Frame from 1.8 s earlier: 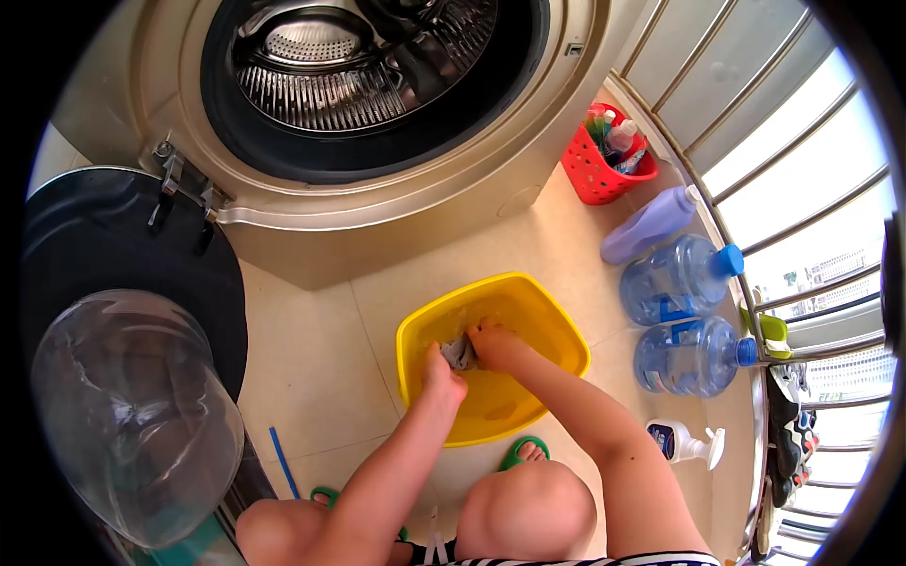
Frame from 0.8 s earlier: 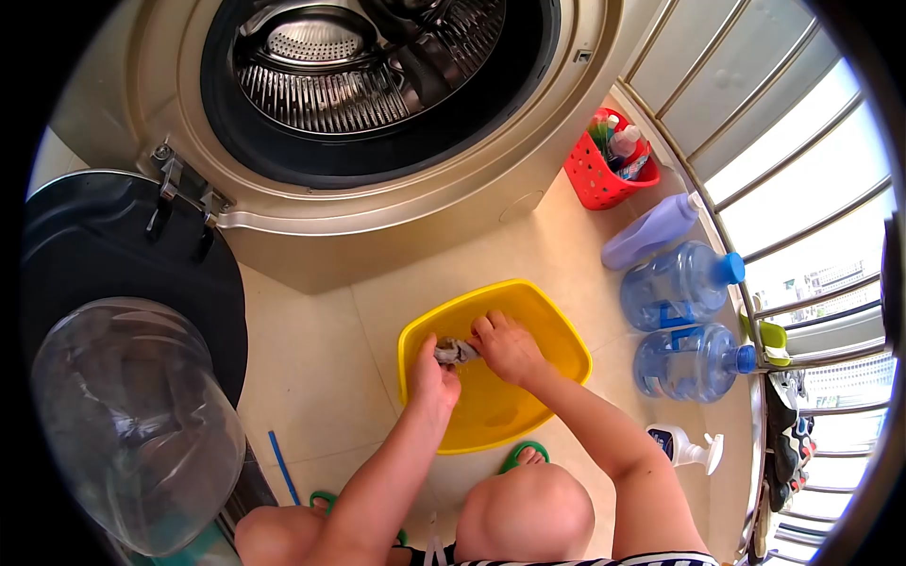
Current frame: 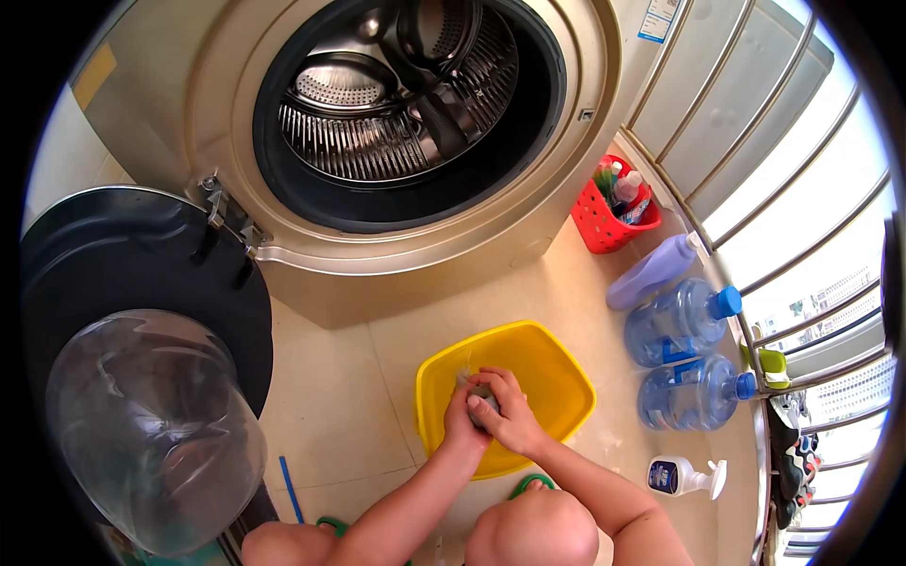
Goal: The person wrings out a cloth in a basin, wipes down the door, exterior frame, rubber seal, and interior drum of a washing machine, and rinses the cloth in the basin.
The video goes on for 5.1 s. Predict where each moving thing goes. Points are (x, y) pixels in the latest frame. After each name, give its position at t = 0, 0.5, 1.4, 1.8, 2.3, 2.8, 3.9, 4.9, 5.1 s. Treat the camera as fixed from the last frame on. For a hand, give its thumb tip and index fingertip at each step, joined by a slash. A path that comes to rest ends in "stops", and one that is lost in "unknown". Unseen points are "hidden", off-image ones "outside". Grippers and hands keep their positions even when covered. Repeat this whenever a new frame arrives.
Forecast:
small grey cloth: (481, 400) (497, 408) hidden hidden (538, 383) (508, 388) (504, 126) (356, 183) (326, 199)
left hand: (469, 378)/(490, 376) (463, 386)/(472, 375) (491, 387)/(498, 398) (479, 383)/(493, 389) (531, 397)/(515, 375) (496, 365)/(508, 365) (386, 268)/(372, 235) (361, 298)/(347, 270) (362, 313)/(350, 286)
right hand: (473, 399)/(476, 375) (484, 395)/(482, 381) (492, 384)/(483, 398) (490, 382)/(482, 394) (550, 372)/(547, 337) (482, 407)/(504, 346) (515, 144)/(516, 142) (416, 217)/(409, 209) (311, 194)/(311, 185)

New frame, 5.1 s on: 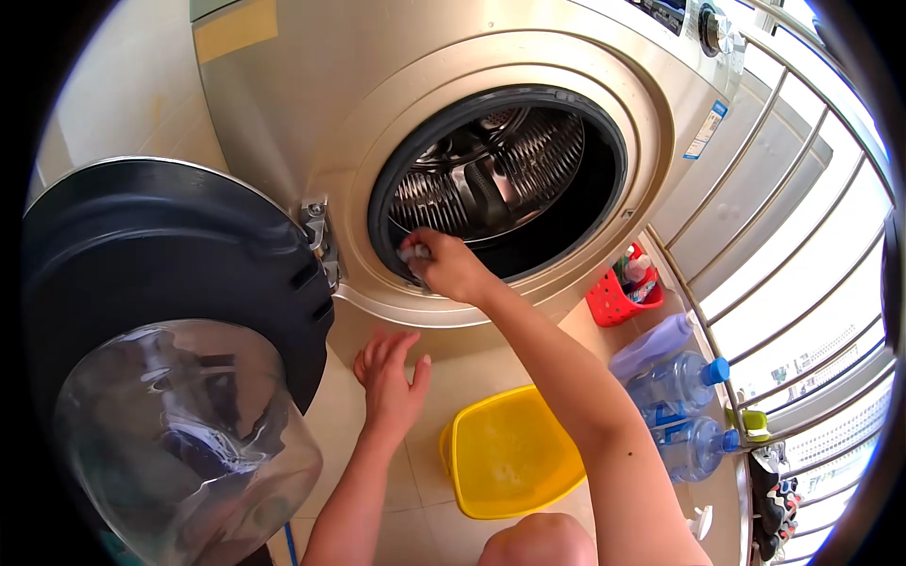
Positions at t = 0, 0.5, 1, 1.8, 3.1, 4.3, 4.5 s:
small grey cloth: (413, 253) (412, 258) (417, 200) (461, 155) hidden hidden (421, 246)
left hand: (426, 362)/(418, 336) (440, 374)/(432, 348) (442, 367)/(436, 342) (435, 343)/(430, 313) (474, 288)/(456, 254) (470, 293)/(470, 276) (470, 292)/(474, 273)
right hand: (402, 246)/(399, 237) (418, 266)/(414, 245) (419, 195)/(419, 157) (464, 145)/(469, 117) (526, 237)/(522, 235) (445, 252)/(437, 249) (428, 242)/(423, 238)

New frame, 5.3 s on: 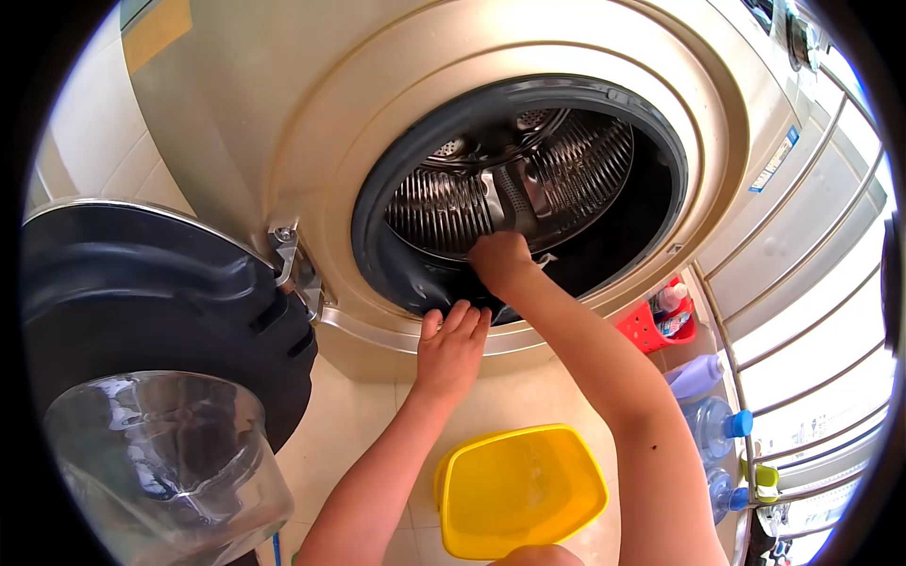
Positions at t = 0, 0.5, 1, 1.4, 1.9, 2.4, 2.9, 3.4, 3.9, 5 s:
small grey cloth: (539, 262) (530, 243) (556, 252) (557, 253) (514, 304) (545, 268) (508, 307) hidden hidden hidden
right hand: (490, 264)/(488, 263) (535, 243)/(516, 228) (507, 291)/(482, 281) (505, 292)/(478, 283) (513, 311)/(496, 290) (489, 298)/(492, 295) (506, 284)/(496, 271) (507, 294)/(493, 277) stops

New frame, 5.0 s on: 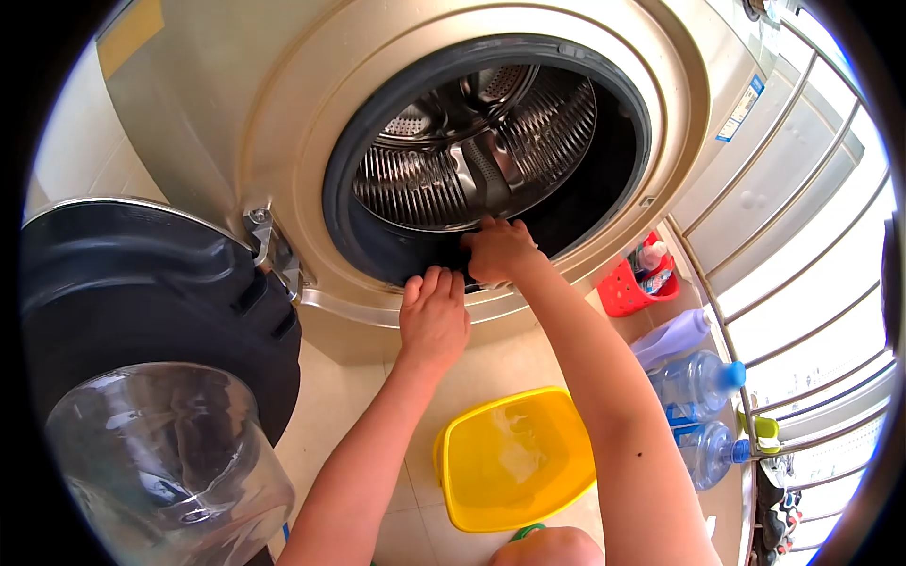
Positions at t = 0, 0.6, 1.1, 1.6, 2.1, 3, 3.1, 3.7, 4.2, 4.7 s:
small grey cloth: hidden (473, 211) (451, 252) (406, 241) (436, 238) (483, 235) (506, 220) (521, 215) (496, 222) (410, 234)
left hand: (460, 303)/(457, 271) (458, 304)/(456, 273) (460, 305)/(458, 272) (456, 309)/(458, 275) (457, 310)/(458, 274) (452, 303)/(456, 268) (457, 292)/(456, 265) (473, 260)/(454, 246) (475, 283)/(465, 267) (462, 296)/(464, 266)
right hand: (483, 259)/(471, 250) (479, 239)/(462, 192) (460, 240)/(456, 237) (408, 239)/(390, 228) (447, 249)/(440, 243) (494, 232)/(490, 220) (519, 213)/(515, 199) (532, 192)/(531, 192) (452, 238)/(457, 232) (408, 237)/(401, 227)

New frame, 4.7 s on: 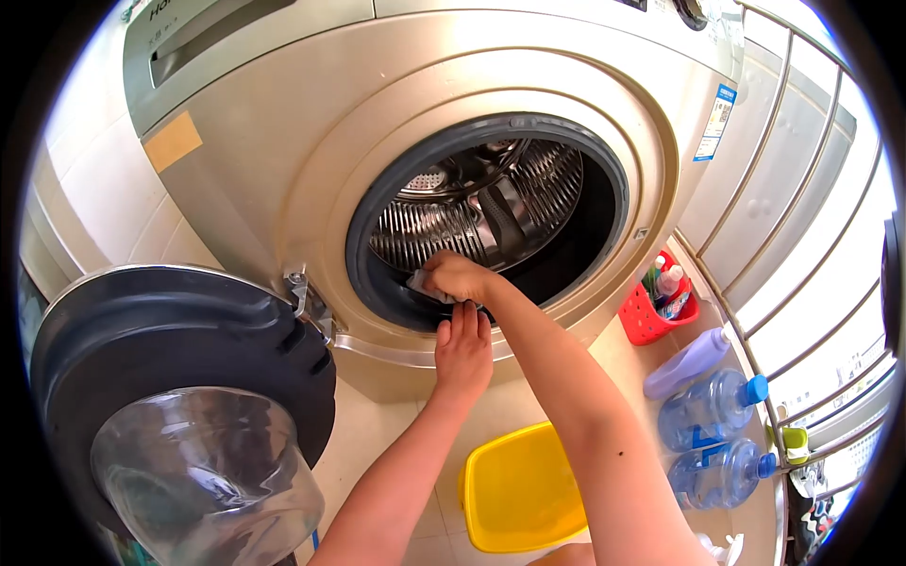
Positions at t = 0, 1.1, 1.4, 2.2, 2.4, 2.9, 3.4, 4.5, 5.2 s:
small grey cloth: (429, 284) (535, 259) (434, 290) (393, 261) (383, 271) (408, 287) (418, 213) (518, 329) (643, 203)
left hand: (477, 336)/(478, 310) (478, 357)/(476, 325) (490, 395)/(490, 371) (415, 350)/(371, 312) (419, 344)/(369, 307) (414, 348)/(368, 304) (403, 342)/(359, 295) (444, 351)/(450, 316) (459, 353)/(465, 320)
right hand: (426, 287)/(421, 279) (546, 257)/(544, 241) (441, 286)/(438, 281) (353, 289)/(380, 272) (360, 288)/(369, 272) (394, 282)/(391, 264) (394, 201)/(391, 186) (555, 341)/(542, 317) (632, 200)/(643, 183)

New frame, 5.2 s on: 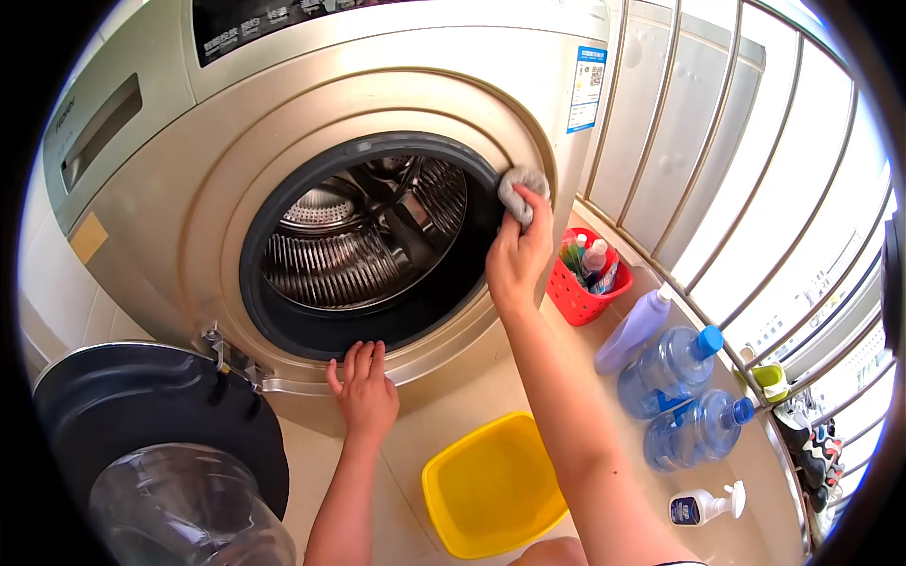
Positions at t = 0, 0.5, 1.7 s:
small grey cloth: (521, 192) (225, 196) (564, 320)
left hand: (385, 375)/(383, 343) (388, 376)/(381, 344) (459, 453)/(453, 427)
right hand: (510, 192)/(517, 172) (269, 230)/(230, 200) (571, 305)/(570, 291)

